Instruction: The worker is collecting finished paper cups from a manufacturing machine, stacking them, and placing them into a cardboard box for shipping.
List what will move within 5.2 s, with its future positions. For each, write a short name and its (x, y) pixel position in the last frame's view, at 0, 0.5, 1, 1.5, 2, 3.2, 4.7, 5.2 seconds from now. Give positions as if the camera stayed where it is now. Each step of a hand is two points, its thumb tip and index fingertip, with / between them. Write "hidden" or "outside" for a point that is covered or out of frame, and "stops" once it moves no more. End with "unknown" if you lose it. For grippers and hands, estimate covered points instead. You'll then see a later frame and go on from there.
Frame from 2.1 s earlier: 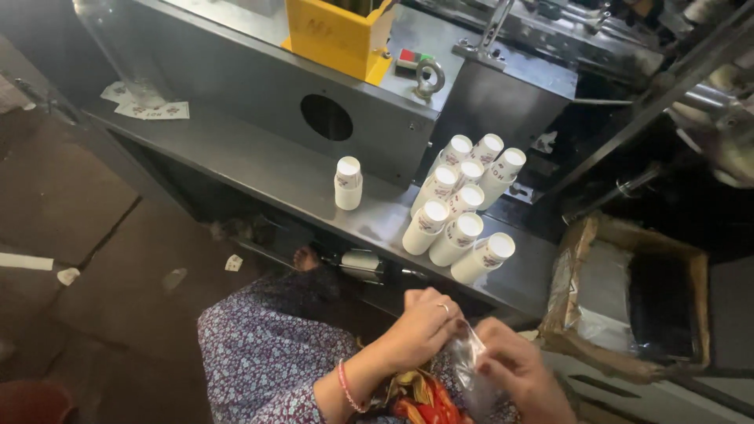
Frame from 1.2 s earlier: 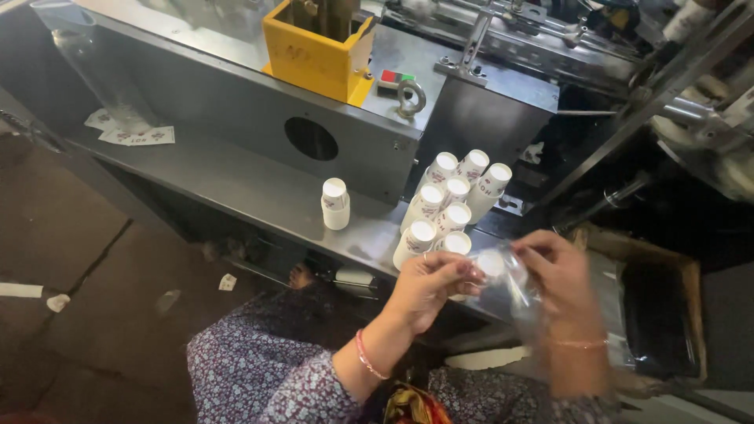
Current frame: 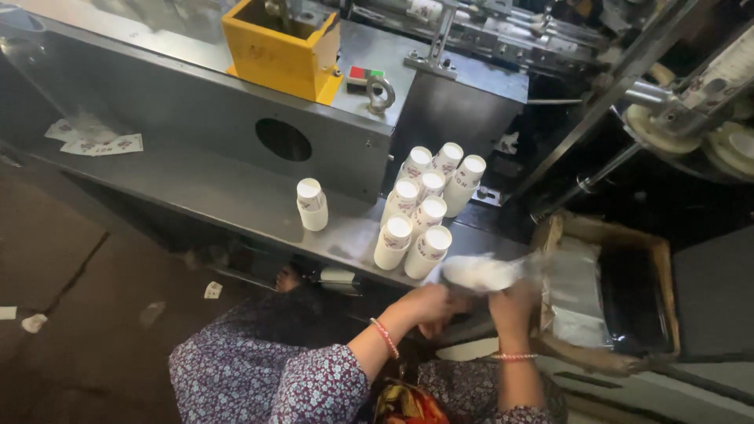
stack of white paper cups: (481, 274) (480, 271) (486, 278) (468, 287) (455, 405) (390, 403) (382, 341) (385, 354)
clear plastic sleeve: (501, 272) (499, 269) (496, 271) (469, 268) (456, 377) (399, 386) (391, 336) (394, 346)
left hand: (453, 312)/(447, 320) (439, 281)/(439, 275) (455, 273)/(463, 279) (438, 290)/(436, 291) (465, 296)/(465, 290) (407, 330)/(412, 340) (394, 281)/(403, 288) (397, 287)/(405, 292)
right hand: (494, 282)/(502, 278) (499, 268)/(508, 253) (492, 286)/(494, 273) (477, 284)/(475, 265) (464, 352)/(459, 346) (443, 355)/(438, 343) (410, 326)/(413, 284) (415, 348)/(414, 305)

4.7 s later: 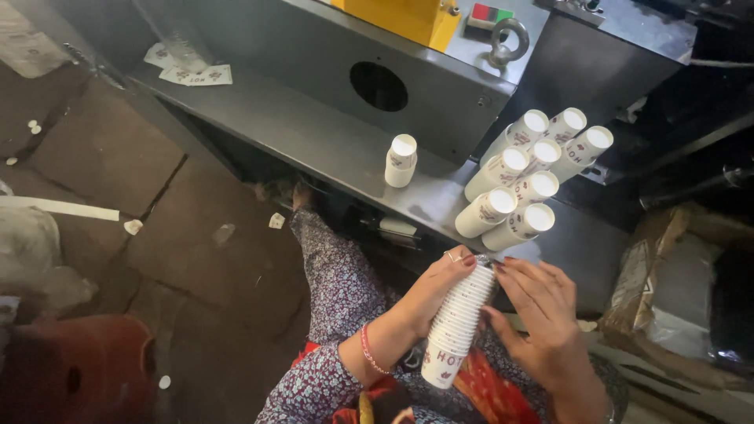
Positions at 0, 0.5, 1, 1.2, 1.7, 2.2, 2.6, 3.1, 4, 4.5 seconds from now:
stack of white paper cups: (458, 323) (461, 334) (464, 323) (464, 319) (467, 320) (514, 332) hidden hidden hidden hidden
clear plastic sleeve: (462, 314) (465, 326) (466, 316) (466, 311) (469, 312) (518, 324) hidden hidden hidden hidden
clear plastic sleeve: hidden hidden hidden hidden hidden hidden hidden (689, 298) (557, 351) (546, 298)
left hand: (470, 257)/(477, 265) (474, 265)/(480, 270) (474, 258)/(482, 263) (472, 253)/(480, 259) (475, 254)/(481, 258) (512, 279)/(515, 273) (525, 296)/(536, 299) (512, 299)/(513, 311) (519, 315)/(524, 319) (516, 298)/(521, 295)
right hand: (486, 310)/(499, 269) (489, 333)/(498, 292) (487, 333)/(495, 291) (486, 333)/(493, 291) (484, 345)/(491, 302) (499, 344)/(495, 311) (679, 278)/(678, 267) (697, 306)/(700, 299) (569, 330)/(546, 332) (539, 271)/(533, 273)

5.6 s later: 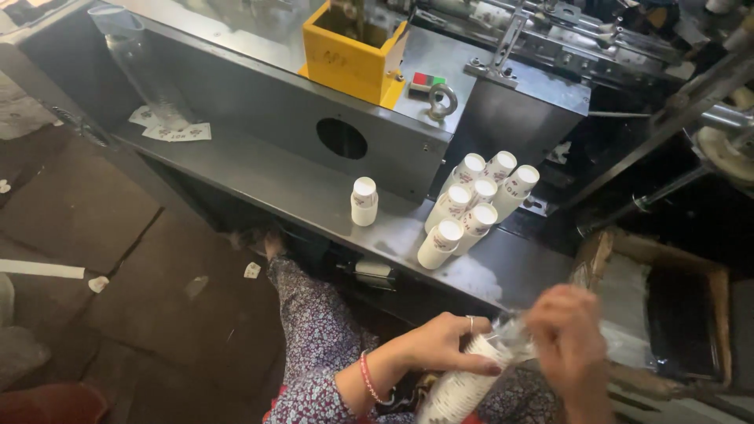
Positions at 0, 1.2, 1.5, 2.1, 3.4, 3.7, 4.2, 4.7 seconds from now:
stack of white paper cups: (475, 226) (456, 254) stops
stack of white paper cups: (481, 193) (481, 193) (481, 193) (489, 267) stops
clear plastic sleeve: hidden hidden hidden hidden (526, 355) (534, 349) (521, 394) (557, 238)
left hand: (492, 372)/(495, 347) (427, 266)/(422, 236) (418, 268)/(413, 241) (403, 286)/(404, 275) (505, 324)/(510, 321) (493, 325)/(512, 315) (495, 342)/(485, 355) (474, 273)/(484, 270)
right hand: (542, 308)/(548, 306) (466, 260)/(476, 246) (480, 244)/(486, 230) (508, 278)/(510, 256) (543, 364)/(530, 354) (507, 338)/(497, 321) (495, 350)/(499, 350) (530, 257)/(531, 257)

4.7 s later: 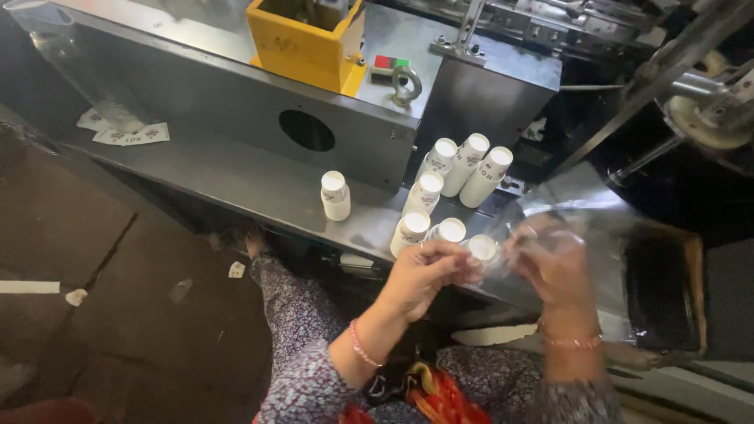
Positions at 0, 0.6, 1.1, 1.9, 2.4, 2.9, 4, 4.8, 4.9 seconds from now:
stack of white paper cups: (476, 254) (463, 323) (467, 373) hidden hidden hidden hidden hidden hidden
stack of white paper cups: (487, 177) (487, 177) (487, 177) (487, 177) (487, 177) (487, 177) (488, 184) (477, 259) (477, 259)
clear plastic sleeve: (542, 224) (467, 349) (474, 363) hidden hidden hidden hidden hidden hidden
clear plastic sleeve: hidden hidden hidden hidden (621, 268) (489, 352) (443, 331) (461, 353) (468, 352)
left hand: (459, 266)/(470, 262) (455, 283)/(452, 275) (488, 371)/(506, 320) (484, 328)/(481, 328) (479, 315)/(481, 319) (487, 301)/(502, 293) (442, 295)/(435, 302) (459, 327)/(481, 312) (464, 323)/(483, 305)
right hand: (516, 244)/(517, 243) (480, 269)/(478, 264) (495, 336)/(502, 325) (606, 304)/(609, 317) (615, 292)/(612, 283) (516, 348)/(522, 349) (473, 201)/(497, 182) (478, 329)/(468, 304) (476, 334)/(470, 313)

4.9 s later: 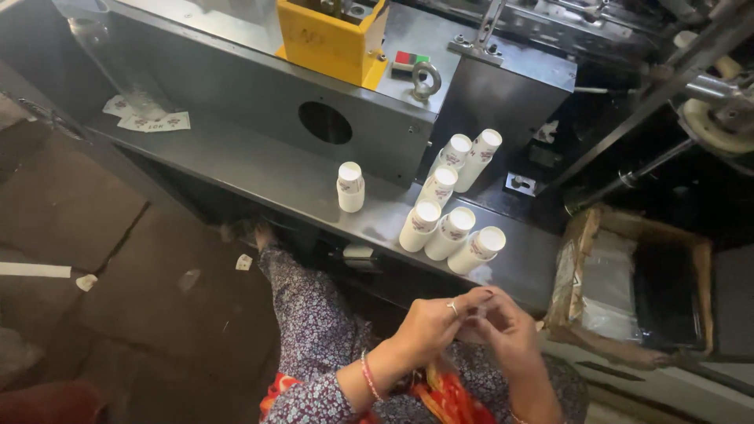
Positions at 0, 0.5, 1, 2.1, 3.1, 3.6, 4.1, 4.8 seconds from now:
stack of white paper cups: (477, 250) (477, 250) (477, 250) (467, 340) hidden hidden hidden hidden
stack of white paper cups: (477, 159) (477, 159) (477, 159) (477, 159) (477, 159) (482, 169) (476, 245) (482, 236)
clear plastic sleeve: (467, 339) (505, 351) (469, 357) (464, 348) hidden hidden hidden hidden
left hand: (463, 311)/(483, 294) (465, 300)/(477, 287) (476, 314)/(462, 326) (461, 273)/(463, 271) (437, 278)/(445, 278) (407, 273)/(412, 269) (433, 284)/(438, 283) (430, 245)/(430, 244)
right hand: (475, 323)/(469, 303) (504, 326)/(499, 329) (482, 323)/(483, 321) (489, 291)/(485, 285) (615, 377)/(613, 362) (470, 188)/(483, 158) (457, 262)/(475, 242) (469, 318)/(472, 313)

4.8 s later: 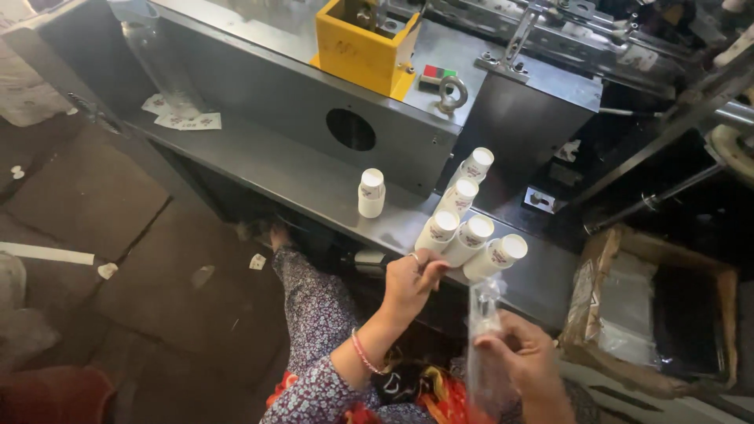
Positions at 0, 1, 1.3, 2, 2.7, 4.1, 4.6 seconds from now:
stack of white paper cups: (496, 257) (496, 257) (496, 257) (496, 257) (491, 297) hidden hidden
clear plastic sleeve: (485, 342) (462, 350) (477, 361) (479, 366) (511, 281) hidden hidden
left hand: (444, 264)/(445, 263) (469, 303)/(475, 301) (489, 332)/(502, 315) (497, 347)/(484, 341) (459, 294)/(459, 293) (530, 301)/(524, 299) (526, 302)/(524, 300)
right hand: (480, 341)/(483, 337) (501, 372)/(503, 374) (497, 335)/(498, 332) (487, 312)/(488, 317) (490, 292)/(491, 279) outside unknown

